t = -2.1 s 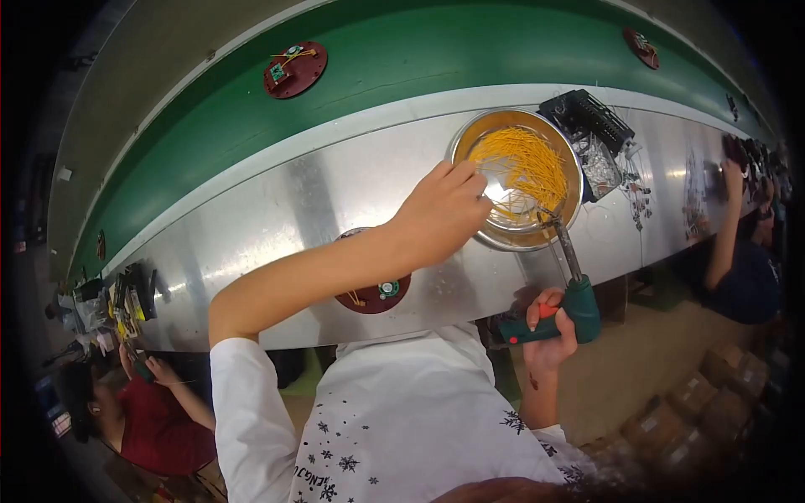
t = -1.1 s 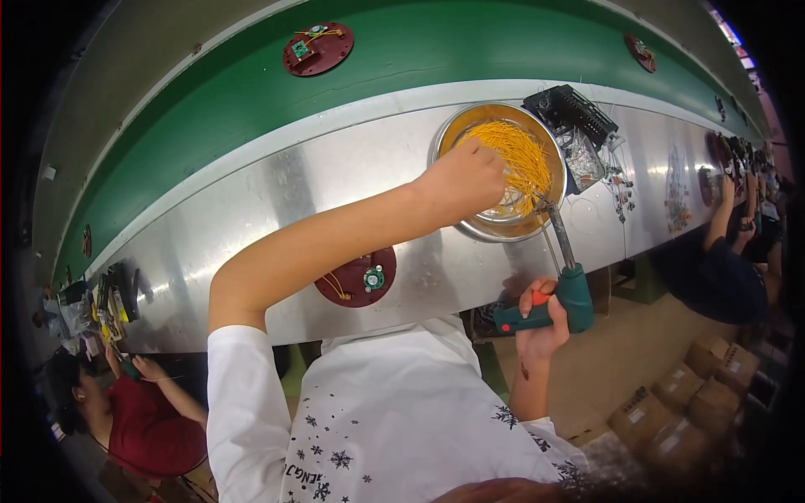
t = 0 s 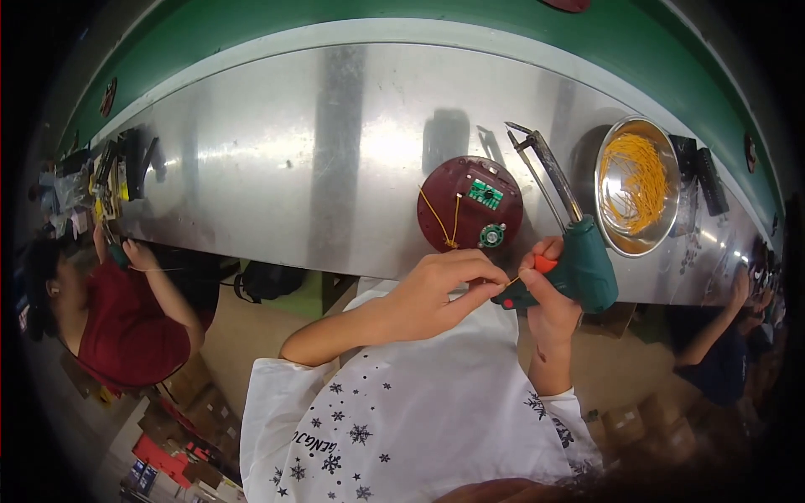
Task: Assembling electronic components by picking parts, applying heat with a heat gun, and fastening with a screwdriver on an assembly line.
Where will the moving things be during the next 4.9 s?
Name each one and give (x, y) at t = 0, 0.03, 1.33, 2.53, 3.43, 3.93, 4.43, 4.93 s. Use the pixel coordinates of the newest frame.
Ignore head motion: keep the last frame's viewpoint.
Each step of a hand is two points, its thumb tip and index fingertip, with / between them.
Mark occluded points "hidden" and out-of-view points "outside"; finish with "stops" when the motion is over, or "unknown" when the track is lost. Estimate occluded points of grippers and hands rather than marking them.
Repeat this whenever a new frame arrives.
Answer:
green soldering gun: (585, 260) (584, 259) (560, 249) (570, 251) (588, 285) (587, 309) (581, 315) (592, 312)
short yellow wire: (513, 279) (511, 280) (493, 270) (492, 272) (473, 227) stops
left hand: (493, 290)/(500, 282) (488, 282)/(493, 273) (484, 279)/(489, 268) (490, 277)/(493, 270) (472, 229)/(472, 224) unknown
right hand: (520, 278)/(547, 248) (521, 276)/(548, 248) (502, 263)/(519, 238) (506, 265)/(528, 243) (553, 294)/(553, 281) (546, 316)/(551, 306) stops

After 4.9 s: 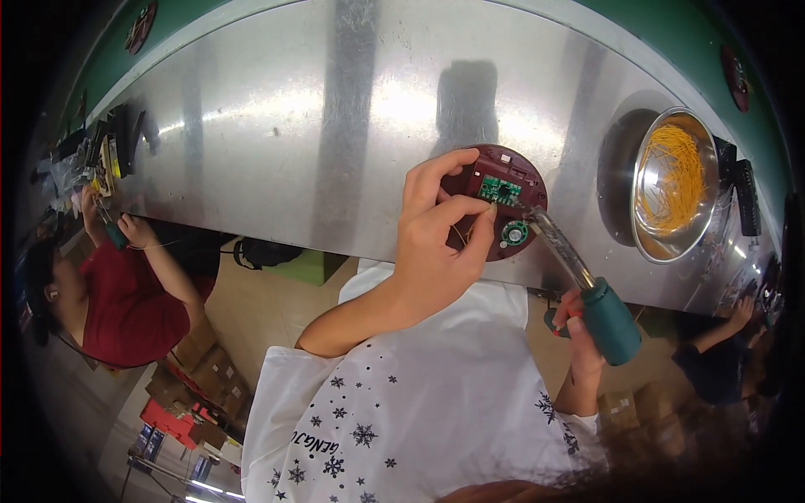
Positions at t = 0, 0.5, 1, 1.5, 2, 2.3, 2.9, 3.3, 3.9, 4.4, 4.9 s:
green soldering gun: (608, 318) (607, 301) (608, 295) (606, 275) (612, 284) (607, 287) (624, 320) (644, 327) (647, 321) (646, 323) (617, 276)
maroon disc with circuit board: (496, 201) (492, 204) (482, 198) outside outside stops
maroon disc with circuit board: (141, 26) (141, 26) (141, 26) (141, 26) outside outside (476, 174) (466, 192) stops
short yellow wire: hidden hidden hidden hidden hidden hidden hidden hidden hidden (673, 212) (548, 274)
left hand: (486, 212)/(489, 209) (482, 213)/(485, 211) (464, 212)/(474, 190) outside outside/(167, 1) outside (508, 250)/(572, 227) (621, 189)/(622, 190) (654, 190)/(655, 183) (653, 216)/(660, 207) (524, 284)/(539, 275)
right hand: (562, 318)/(569, 299) (574, 310)/(571, 284) (577, 301)/(575, 276) (594, 286)/(592, 266) (586, 286)/(584, 268) (585, 286)/(582, 271) (606, 316)/(602, 296) (633, 318)/(629, 303) (635, 312)/(631, 299) (634, 314)/(631, 301) (554, 282)/(583, 255)

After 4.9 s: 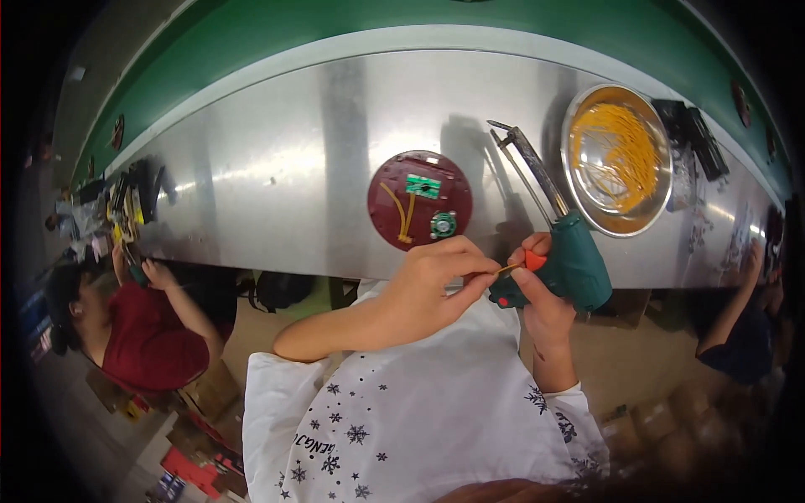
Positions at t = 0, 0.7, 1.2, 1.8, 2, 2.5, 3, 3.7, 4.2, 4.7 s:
green soldering gun: (576, 258) (548, 233) (524, 224) (523, 216) (519, 218) (542, 231) (568, 287) (573, 293) (567, 299) (577, 296)
maroon disc with circuit board: (419, 201) (419, 201) (419, 201) (419, 201) (419, 201) (428, 213) (433, 213) (438, 212) stops
short yellow wire: (507, 268) (472, 265) (457, 258) (463, 251) (462, 253) (436, 225) (432, 218) stops
left hand: (485, 279)/(497, 270) (437, 240)/(440, 225) (447, 271)/(452, 256) (450, 263)/(452, 254) (451, 263)/(452, 255) (432, 234)/(432, 226) (428, 225)/(429, 220) stops
right hand: (516, 275)/(538, 245) (486, 257)/(508, 223) (466, 249)/(481, 221) (476, 243)/(484, 221) (471, 243)/(479, 222) (501, 240)/(504, 226) (524, 296)/(528, 281) (533, 303)/(537, 293) stops

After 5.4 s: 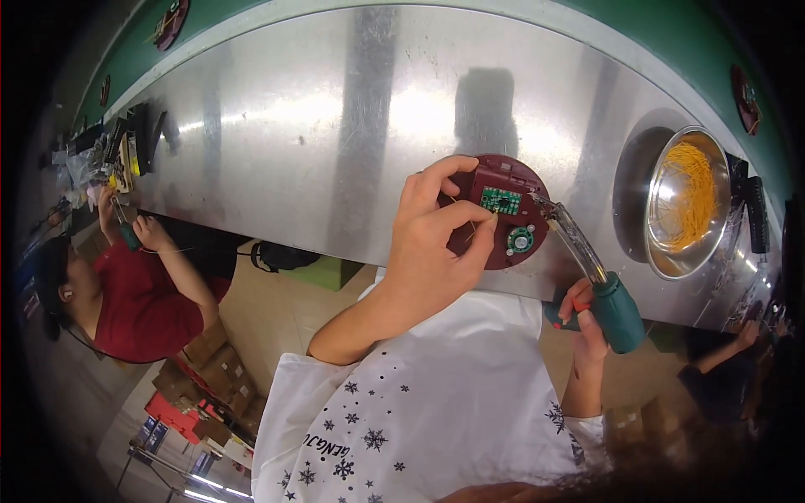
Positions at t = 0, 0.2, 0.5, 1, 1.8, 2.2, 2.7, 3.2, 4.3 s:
green soldering gun: (615, 309) (614, 309) (614, 307) (620, 293) (619, 293) (628, 306) (655, 334) (657, 334) (620, 263)
maroon disc with circuit board: (498, 210) (496, 212) (496, 210) (503, 207) outside stops
maroon disc with circuit board: (171, 21) (171, 21) (171, 21) (171, 21) outside (512, 180) (498, 197) stops
short yellow wire: (474, 231) (474, 233) (476, 227) (494, 230) hidden hidden hidden hidden hidden
left hand: (484, 223)/(488, 219) (484, 224)/(485, 221) (484, 223)/(484, 217) (486, 204)/(522, 156) outside (491, 184)/(531, 136) (631, 211)/(636, 207) (633, 201)/(652, 201) (476, 219)/(472, 206)
right hand: (580, 315)/(578, 298) (579, 316)/(577, 295) (581, 314)/(579, 292) (595, 300)/(592, 281) (598, 294)/(596, 277) (608, 305)/(601, 291) (640, 327)/(640, 313) (644, 325)/(640, 312) (557, 270)/(586, 245)

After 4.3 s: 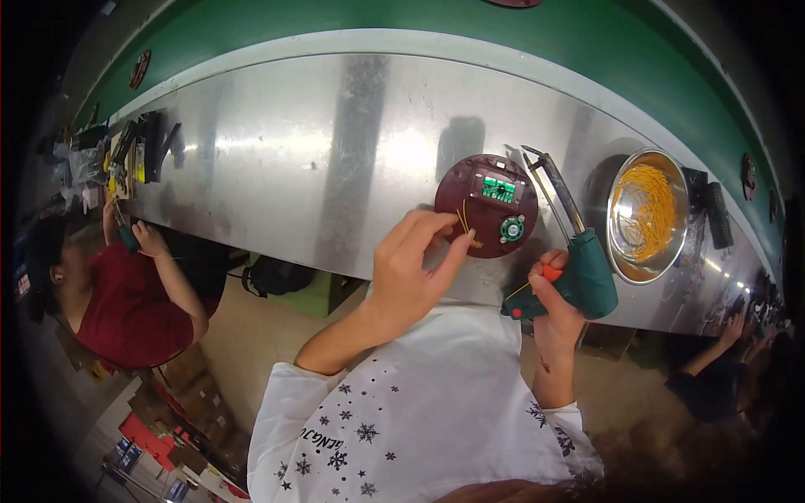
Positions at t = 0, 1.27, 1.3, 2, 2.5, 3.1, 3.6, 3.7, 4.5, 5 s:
green soldering gun: (587, 270) (565, 258) (566, 257) (561, 256) (590, 278) (591, 318) (592, 319) (594, 320) (600, 330) (594, 309)
maroon disc with circuit board: (485, 205) (485, 205) (485, 205) (485, 205) (478, 230) stops
short yellow wire: (517, 292) (499, 277) (500, 277) (503, 279) (479, 235) stops
left hand: (462, 238)/(458, 226) (489, 285)/(491, 275) (488, 284)/(492, 275) (488, 284)/(497, 273) (474, 242)/(478, 237) stops
right hand: (532, 281)/(557, 258) (507, 276)/(526, 253) (508, 275)/(526, 253) (513, 269)/(524, 251) (555, 283)/(558, 268) (550, 324)/(558, 305) (552, 325)/(557, 313) (552, 326)/(558, 314) (555, 335)/(561, 321) (566, 319)/(562, 299)

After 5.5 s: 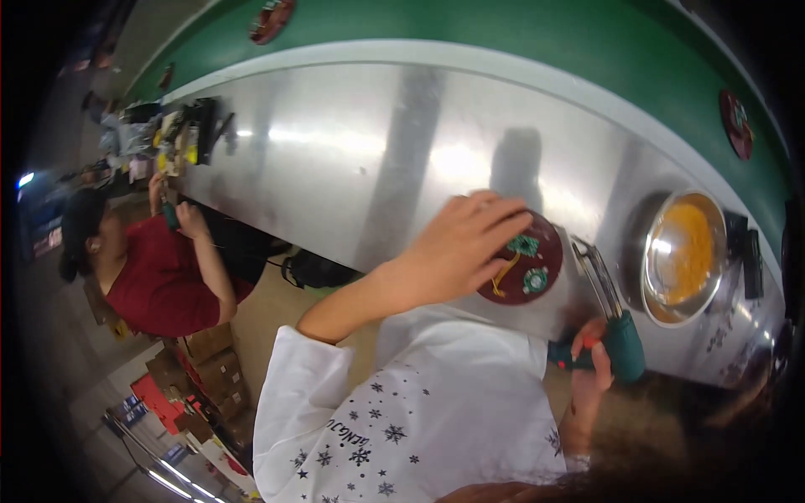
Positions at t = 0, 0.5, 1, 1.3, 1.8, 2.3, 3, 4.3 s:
green soldering gun: (621, 345) (623, 343) (617, 340) (622, 346) (627, 373) (640, 380) (649, 388) (643, 334)
maroon disc with circuit board: (516, 258) outside stops
maroon disc with circuit board: (272, 19) (272, 19) (369, 6) (675, 180) (711, 169) (648, 174) (575, 213) (575, 213)
left hand: (499, 253)/(521, 213) outside (333, 9)/(325, 4) (496, 94)/(499, 72) (695, 148)/(710, 116) (631, 157)/(650, 126) (662, 230)/(670, 229) (564, 270)/(553, 257)
right hand: (594, 348)/(593, 331) (602, 341)/(601, 327) (596, 342)/(588, 328) (599, 345)/(594, 333) (609, 368)/(606, 352) (628, 375)/(623, 360) (639, 380)/(638, 367) (597, 324)/(626, 307)

